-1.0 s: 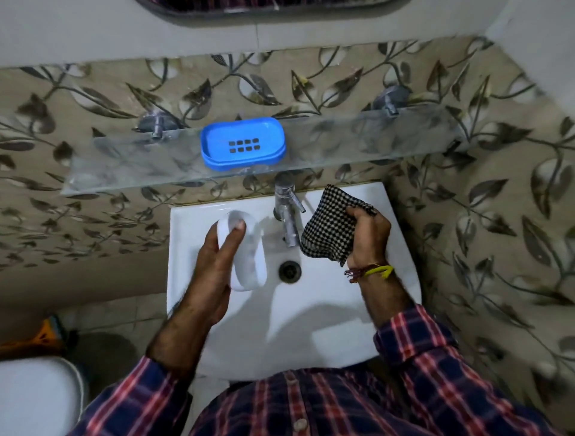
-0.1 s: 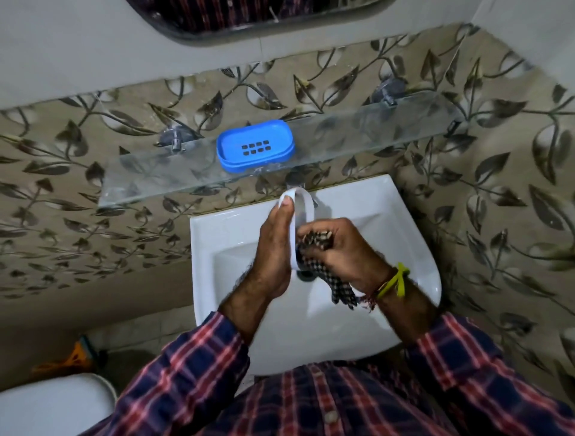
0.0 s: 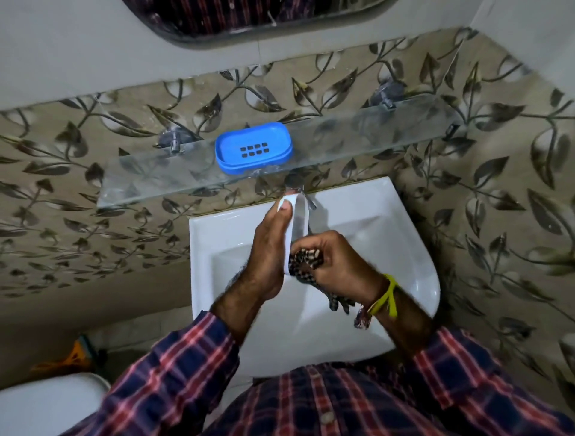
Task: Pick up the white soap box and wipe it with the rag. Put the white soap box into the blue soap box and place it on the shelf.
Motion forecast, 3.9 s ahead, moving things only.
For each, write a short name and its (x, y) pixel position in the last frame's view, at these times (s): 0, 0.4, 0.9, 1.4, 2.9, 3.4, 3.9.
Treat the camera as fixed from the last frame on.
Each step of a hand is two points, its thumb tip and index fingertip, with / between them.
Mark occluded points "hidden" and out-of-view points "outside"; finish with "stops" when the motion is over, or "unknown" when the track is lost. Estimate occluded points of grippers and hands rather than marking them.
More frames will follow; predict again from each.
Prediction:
white soap box lid: (296, 227) (222, 264) (133, 251) (194, 150) (269, 164) (279, 184) (262, 169)
blue soap box base: (254, 148) (254, 148) (254, 148) (254, 148) (284, 180) (292, 200) (277, 183)
black checkered rag: (313, 270) (301, 263) (234, 219) (228, 219) stops
left hand: (288, 202)/(300, 200) (212, 236)/(220, 226) (146, 249)/(119, 227) (212, 158)/(184, 124) (261, 133)/(278, 124) (270, 170)/(281, 149) (229, 130)/(268, 125)
right hand: (297, 266)/(285, 262) (294, 241)/(291, 226) (217, 244)/(215, 214) (251, 160)/(250, 154) (291, 126)/(287, 108) (303, 156)/(295, 135) (257, 192)/(277, 129)

